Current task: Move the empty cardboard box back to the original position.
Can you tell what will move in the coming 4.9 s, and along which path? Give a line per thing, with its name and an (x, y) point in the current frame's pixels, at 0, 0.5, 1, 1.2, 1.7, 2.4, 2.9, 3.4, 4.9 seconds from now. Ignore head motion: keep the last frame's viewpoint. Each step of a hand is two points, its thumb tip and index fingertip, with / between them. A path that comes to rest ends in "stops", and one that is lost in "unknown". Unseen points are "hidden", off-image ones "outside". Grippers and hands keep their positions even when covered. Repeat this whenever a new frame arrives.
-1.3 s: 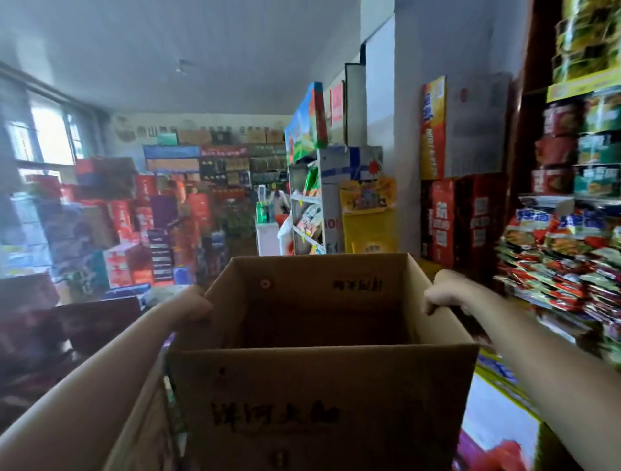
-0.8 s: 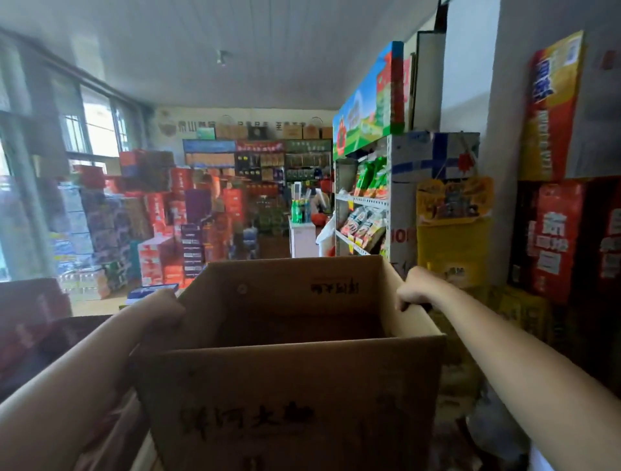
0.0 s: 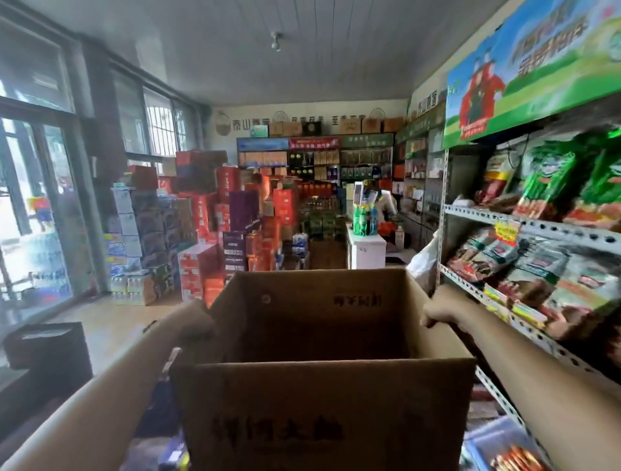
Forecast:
open brown cardboard box: (323, 363) (315, 275) (314, 243) (312, 238) (308, 226) (310, 221) (315, 223) (320, 228) (322, 260)
left hand: (215, 334)/(208, 323) (260, 266)/(254, 263) (277, 240)/(274, 239) (280, 236)/(277, 235) (281, 224)/(280, 225) (292, 219)/(291, 219) (300, 222)/(300, 222) (306, 225)/(305, 228) (309, 258)/(309, 259)
right hand: (420, 330)/(430, 320) (367, 266)/(371, 261) (347, 236)/(350, 233) (341, 233)/(344, 230) (331, 222)/(333, 220) (327, 218)/(329, 218) (331, 220)/(333, 221) (336, 227)/(336, 228) (335, 262)/(336, 263)

